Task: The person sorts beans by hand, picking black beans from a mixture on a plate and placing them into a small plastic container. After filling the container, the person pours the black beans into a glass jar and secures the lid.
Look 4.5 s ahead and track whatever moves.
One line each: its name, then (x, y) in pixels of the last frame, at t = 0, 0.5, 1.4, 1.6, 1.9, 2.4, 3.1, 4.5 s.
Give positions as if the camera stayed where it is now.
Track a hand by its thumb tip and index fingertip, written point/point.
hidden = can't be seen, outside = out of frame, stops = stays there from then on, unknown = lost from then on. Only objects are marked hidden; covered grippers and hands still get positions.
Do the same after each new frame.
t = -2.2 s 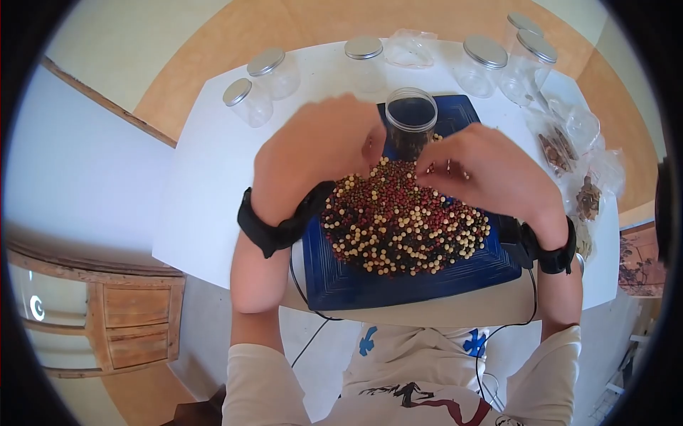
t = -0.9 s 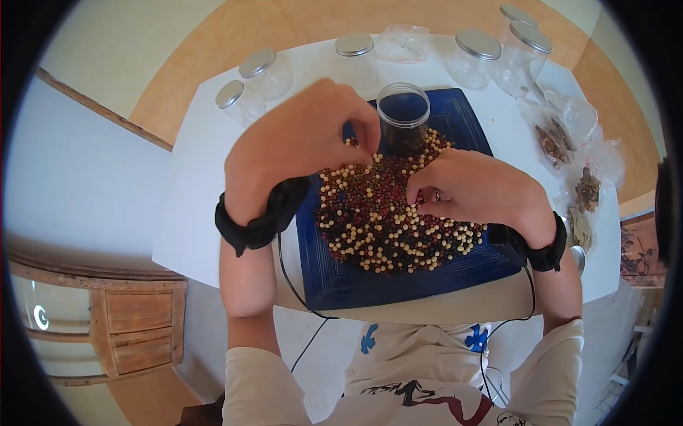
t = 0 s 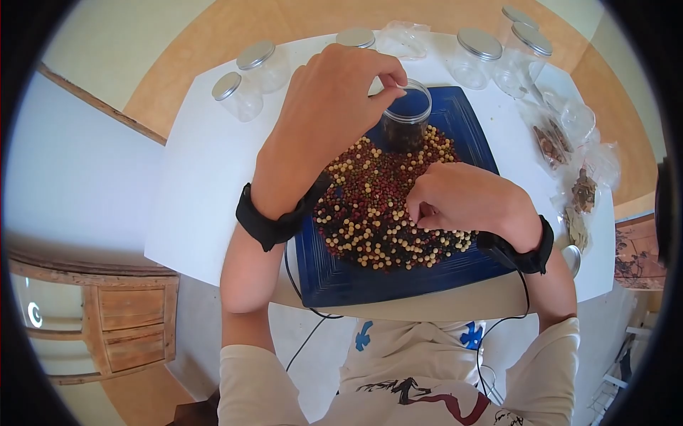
left hand: (395, 88)/(389, 78) (345, 193)/(351, 183) (335, 201)/(344, 186) (337, 195)/(349, 178) (345, 188)/(355, 176) (382, 120)/(379, 118) (380, 136)/(372, 127) (405, 93)/(402, 86)
right hand: (423, 222)/(418, 216) (423, 111)/(426, 105) (414, 148)/(422, 141) (413, 151)/(421, 144) (415, 156)/(422, 150) (415, 171)/(418, 164) (419, 188)/(419, 183) (411, 225)/(407, 220)

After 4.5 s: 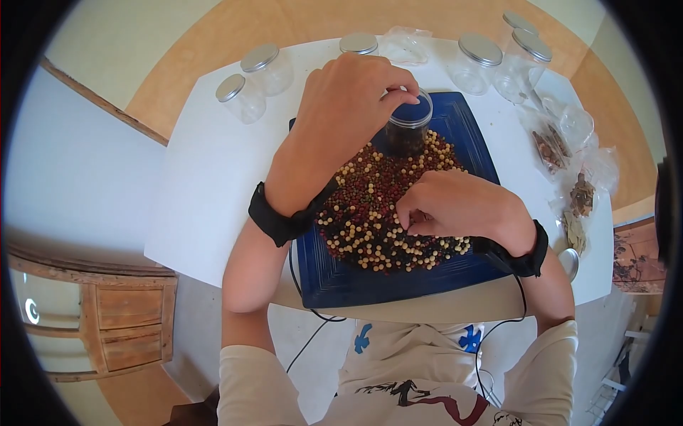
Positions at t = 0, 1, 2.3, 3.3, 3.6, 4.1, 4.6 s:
left hand: (407, 98)/(405, 91) (374, 218)/(378, 208) (394, 223)/(394, 210) (388, 214)/(390, 200) stops
right hand: (412, 227)/(408, 223) (416, 123)/(425, 118) unknown

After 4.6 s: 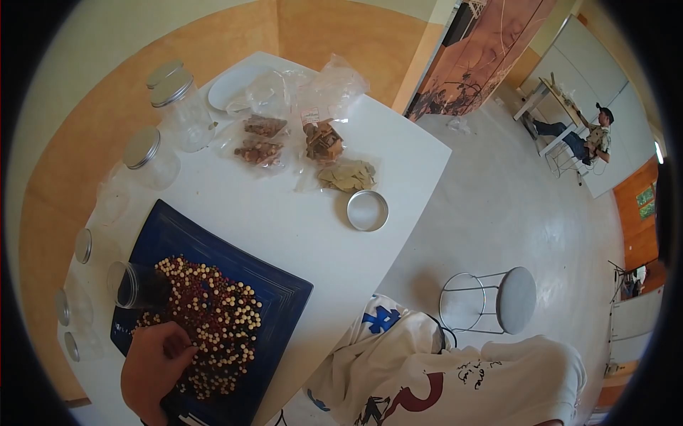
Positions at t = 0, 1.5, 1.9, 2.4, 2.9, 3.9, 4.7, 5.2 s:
black bean: (195, 345) (198, 346) (199, 346) (200, 346) (199, 345) (113, 285) hidden hidden
left hand: (194, 354)/(184, 348) (196, 353)/(187, 348) (197, 353)/(188, 348) (197, 353)/(188, 348) (198, 353)/(188, 349) (115, 295)/(108, 286) (204, 353)/(205, 342) (205, 350)/(205, 339)

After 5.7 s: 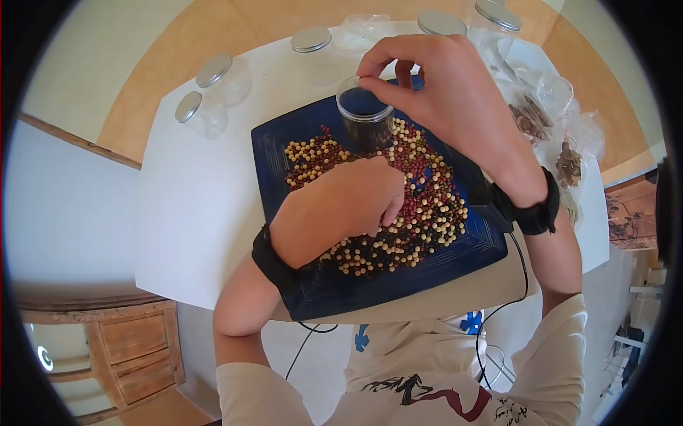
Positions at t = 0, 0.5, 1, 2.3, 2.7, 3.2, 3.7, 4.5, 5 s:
black bean: hidden hidden hidden (368, 138) (375, 86) hidden hidden hidden hidden
left hand: (374, 217)/(376, 216) (373, 212)/(379, 206) (364, 189)/(368, 183) (345, 95)/(344, 89) (349, 89)/(342, 84) (356, 206)/(359, 198) (352, 203)/(353, 195) (357, 80)/(344, 69) (368, 183)/(365, 181)
right hand: (371, 81)/(374, 72) (375, 93)/(375, 86) (394, 217)/(397, 215) (384, 146)/(385, 138) (389, 95)/(393, 90) (392, 81)/(398, 81) (406, 144)/(412, 136) (401, 224)/(399, 215) (410, 197)/(407, 188)

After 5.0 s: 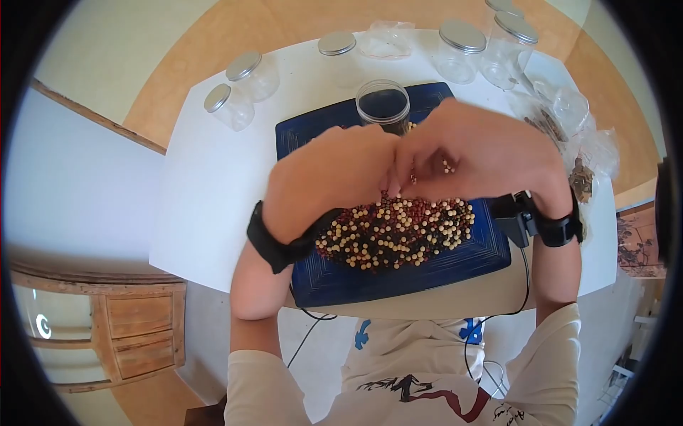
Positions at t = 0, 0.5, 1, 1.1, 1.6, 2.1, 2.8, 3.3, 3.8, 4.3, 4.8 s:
left hand: (379, 181)/(377, 179) (372, 211)/(378, 205) (381, 165)/(385, 162) (376, 120)/(382, 117) (392, 91)/(387, 83) (392, 99)/(386, 93) (377, 84)/(368, 80) (372, 196)/(374, 192) (370, 207)/(367, 200) (374, 103)/(366, 104) (387, 87)/(378, 85)
right hand: (415, 195)/(413, 187) (407, 83)/(411, 80) (406, 93)/(410, 89) (408, 118)/(412, 114) (418, 221)/(415, 216) (413, 228)/(409, 220) (404, 106)/(404, 99) (402, 97)/(406, 93) (409, 129)/(413, 124) (424, 203)/(427, 199) (422, 213)/(423, 205)

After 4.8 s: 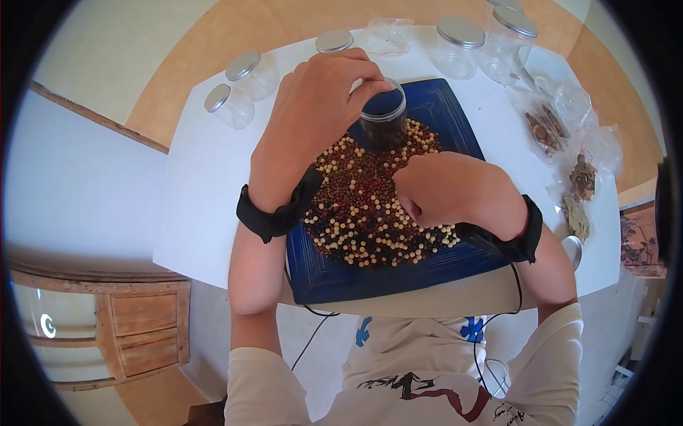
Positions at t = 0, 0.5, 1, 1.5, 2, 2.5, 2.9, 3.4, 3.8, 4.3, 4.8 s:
black bean: hidden hidden hidden hidden hidden hidden hidden (384, 123) (375, 78) hidden hidden
left hand: (381, 85)/(373, 83) (381, 88)/(370, 85) (375, 95)/(363, 89) (372, 107)/(359, 102) (364, 212)/(371, 206) (368, 198)/(371, 194) (367, 205)/(370, 196) (374, 135)/(372, 124) (378, 85)/(364, 71) (365, 203)/(366, 194) (366, 220)/(376, 200)
right hand: (420, 211)/(421, 203) (398, 158)/(400, 154) (402, 96)/(400, 86) (390, 88)/(400, 87) (395, 145)/(411, 139) (404, 179)/(403, 170) (414, 192)/(414, 185) (434, 219)/(433, 209) (428, 216)/(427, 206) (400, 159)/(403, 149) (396, 86)/(396, 78)

